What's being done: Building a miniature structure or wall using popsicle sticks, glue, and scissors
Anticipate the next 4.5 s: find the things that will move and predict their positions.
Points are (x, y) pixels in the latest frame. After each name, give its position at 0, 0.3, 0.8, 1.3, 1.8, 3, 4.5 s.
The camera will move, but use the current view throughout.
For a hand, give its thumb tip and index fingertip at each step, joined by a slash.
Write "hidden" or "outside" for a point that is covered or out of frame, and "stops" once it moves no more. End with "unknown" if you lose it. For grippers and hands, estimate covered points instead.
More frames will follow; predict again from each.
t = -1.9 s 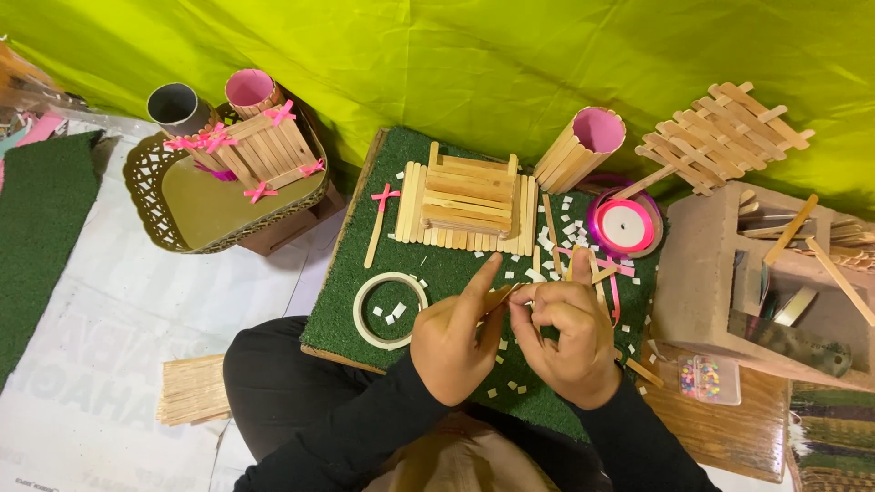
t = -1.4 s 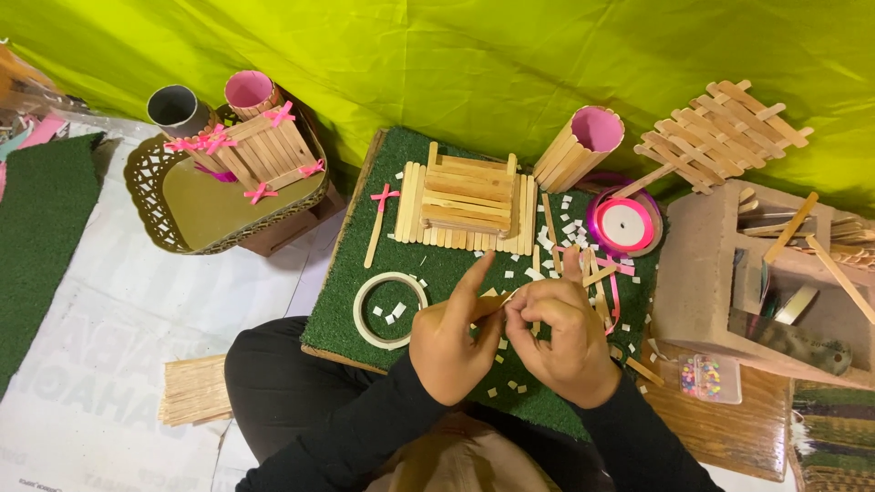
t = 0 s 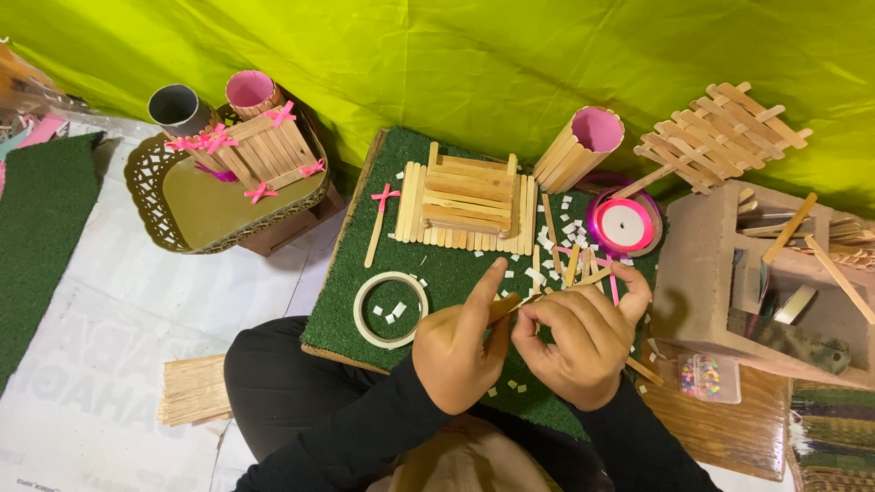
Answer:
small pale popsicle-stick panel: (509, 305) (506, 308) (504, 307) (504, 310) (515, 317) (497, 287) (529, 294)
left hand: (501, 312)/(498, 258) (503, 317)/(496, 259) (500, 312)/(496, 258) (503, 317)/(498, 261) (496, 331)/(487, 250) (485, 302)/(467, 249) (507, 313)/(514, 271)
right hand: (531, 298)/(531, 316) (525, 300)/(527, 316) (525, 299)/(525, 313) (518, 299)/(522, 313) (528, 313)/(531, 327) (529, 313)/(526, 297) (530, 284)/(525, 258)

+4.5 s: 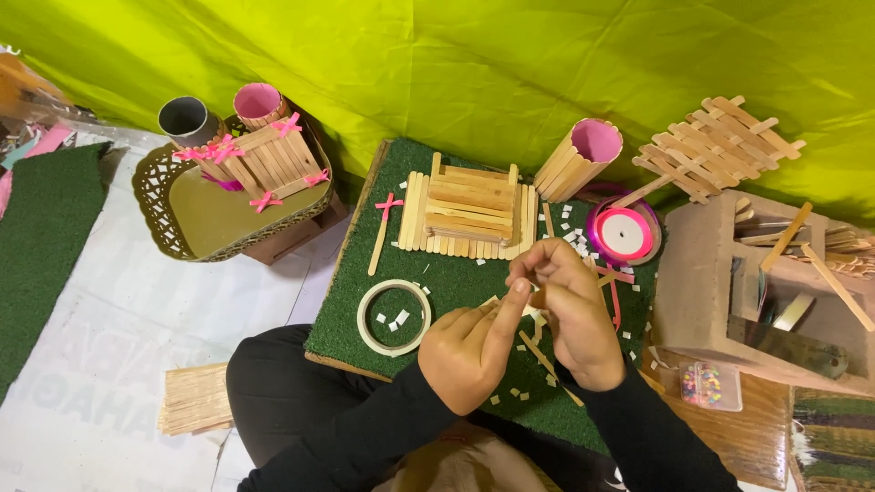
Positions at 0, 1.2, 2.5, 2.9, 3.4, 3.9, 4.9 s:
small pale popsicle-stick panel: (530, 301) (510, 271) (500, 251) (502, 256) (501, 258) (513, 262) (524, 290)
left hand: (509, 319)/(517, 278) (507, 276)/(492, 232) (503, 261)/(488, 229) (505, 266)/(498, 237) (489, 256)/(491, 225) (495, 269)/(490, 231) (513, 305)/(496, 297)
right hand: (531, 292)/(526, 266) (526, 292)/(540, 258) (520, 264)/(550, 230) (521, 260)/(552, 218) (520, 261)/(569, 189) (525, 268)/(580, 217) (531, 301)/(569, 283)

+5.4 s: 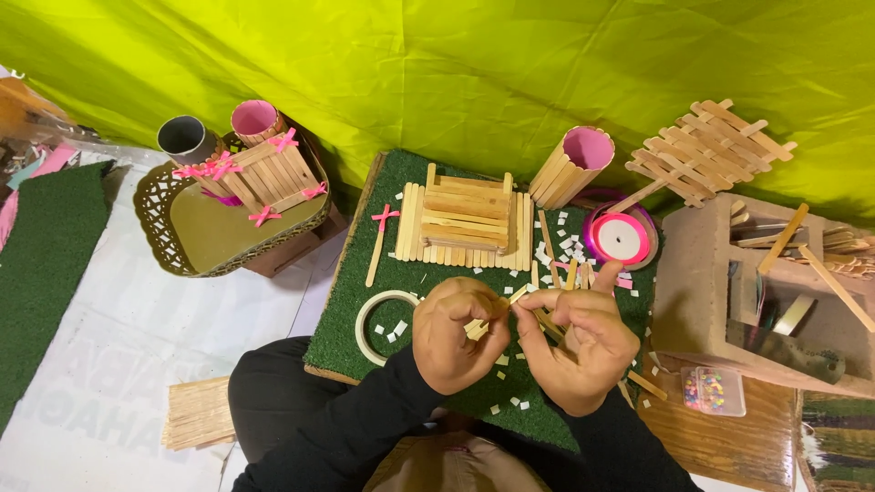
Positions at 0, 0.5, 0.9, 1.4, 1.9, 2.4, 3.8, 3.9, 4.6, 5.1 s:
small pale popsicle-stick panel: (513, 297) (527, 287) (530, 285) (522, 284) (524, 293) (533, 300) (537, 305) (538, 305) (538, 307) (548, 309)
left hand: (503, 311)/(485, 308) (517, 297)/(502, 308) (521, 299)/(505, 298) (510, 298)/(492, 296) (515, 303)/(495, 312) (521, 310)/(499, 303) (527, 316)/(505, 334) (529, 319)/(507, 334) (526, 310)/(494, 342) (535, 335)/(517, 347)
right hand: (527, 309)/(575, 308) (539, 302)/(598, 319) (540, 300)/(588, 299) (531, 285)/(539, 284) (540, 288)/(541, 305) (544, 294)/(547, 305) (551, 310)/(605, 357) (552, 311)/(605, 357) (545, 320)/(597, 360) (551, 325)/(609, 376)

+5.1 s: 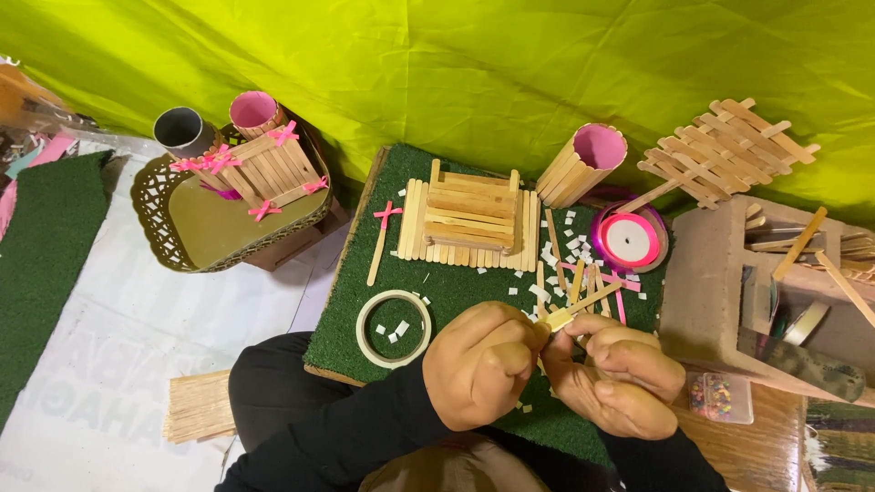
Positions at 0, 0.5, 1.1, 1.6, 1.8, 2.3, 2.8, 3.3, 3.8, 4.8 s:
small pale popsicle-stick panel: (555, 321) (558, 325) (557, 328) (534, 310) (532, 309) (518, 294) (511, 296) (517, 311) stops
left hand: (541, 348)/(522, 364) (547, 359)/(540, 354) (543, 328)/(499, 304) (519, 320)/(481, 296) (518, 317)/(481, 288) (500, 297)/(490, 294) (496, 303)/(475, 277) (509, 311)/(486, 285) (508, 312)/(484, 286) (500, 313)/(484, 292)
right hand: (558, 335)/(619, 394) (548, 351)/(601, 391) (578, 334)/(623, 394) (554, 310)/(553, 302) (553, 313)/(553, 309) (556, 349)/(559, 348) (548, 330)/(556, 317) (540, 297)/(533, 305) (541, 293)/(531, 312) (534, 300)/(530, 305)

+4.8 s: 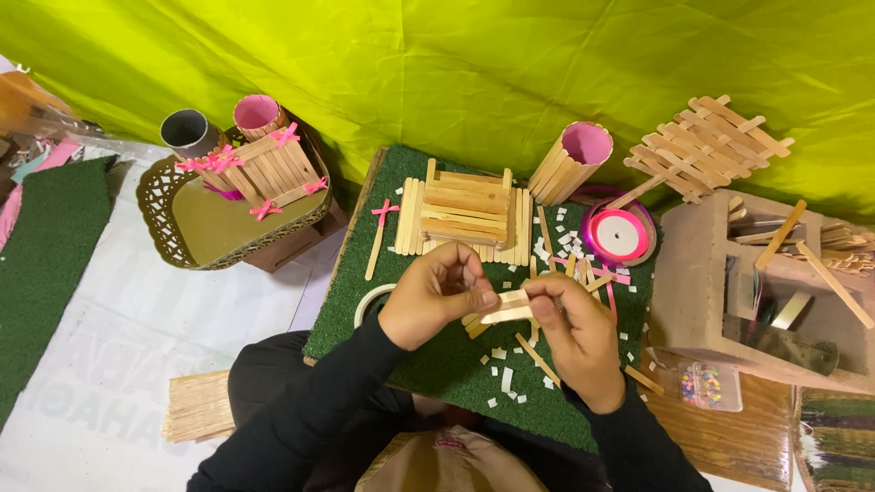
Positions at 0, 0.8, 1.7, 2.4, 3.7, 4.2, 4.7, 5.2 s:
small pale popsicle-stick panel: (507, 306) (526, 297) (521, 299) (536, 289) (533, 301) (526, 297) (505, 309) (499, 308)
left hand: (494, 307)/(479, 287) (500, 308)/(484, 284) (497, 304)/(491, 285) (511, 318)/(493, 301) (506, 301)/(487, 299) (499, 298)/(477, 298) (489, 300)/(456, 276) (488, 291)/(468, 274)
right hand: (527, 292)/(524, 298) (511, 309)/(540, 264) (512, 320)/(542, 261) (523, 299)/(555, 247) (519, 306)/(555, 242) (512, 330)/(574, 238) (525, 310)/(523, 230) (512, 308)/(502, 222)

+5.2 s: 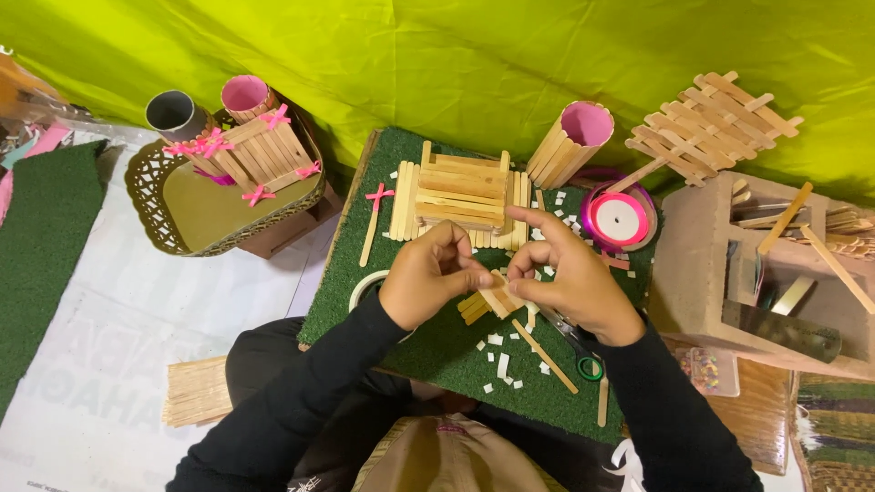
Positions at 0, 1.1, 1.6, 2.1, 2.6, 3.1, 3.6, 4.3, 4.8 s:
small pale popsicle-stick panel: (500, 294) (439, 231) (397, 239) (394, 232) (371, 229) (363, 234) (373, 231) (378, 235) (468, 258)
small darker popsicle-stick panel: (474, 307) (474, 307) (493, 293) (477, 280) (455, 282) (452, 277) (452, 277) (452, 277) hidden
left hand: (490, 277)/(469, 260) (435, 256)/(407, 228) (392, 266)/(367, 240) (392, 259)/(367, 235) (375, 255)/(344, 234) (369, 256)/(337, 236) (378, 257)/(346, 233) (384, 260)/(352, 238) (469, 285)/(449, 261)
right hand: (514, 294)/(505, 206) (487, 295)/(478, 288) (502, 309)/(504, 283) (494, 286)/(485, 282) (475, 287)/(464, 285) (486, 284)/(497, 266) (621, 301)/(614, 294) (571, 278)/(584, 279) (559, 272)/(572, 267)

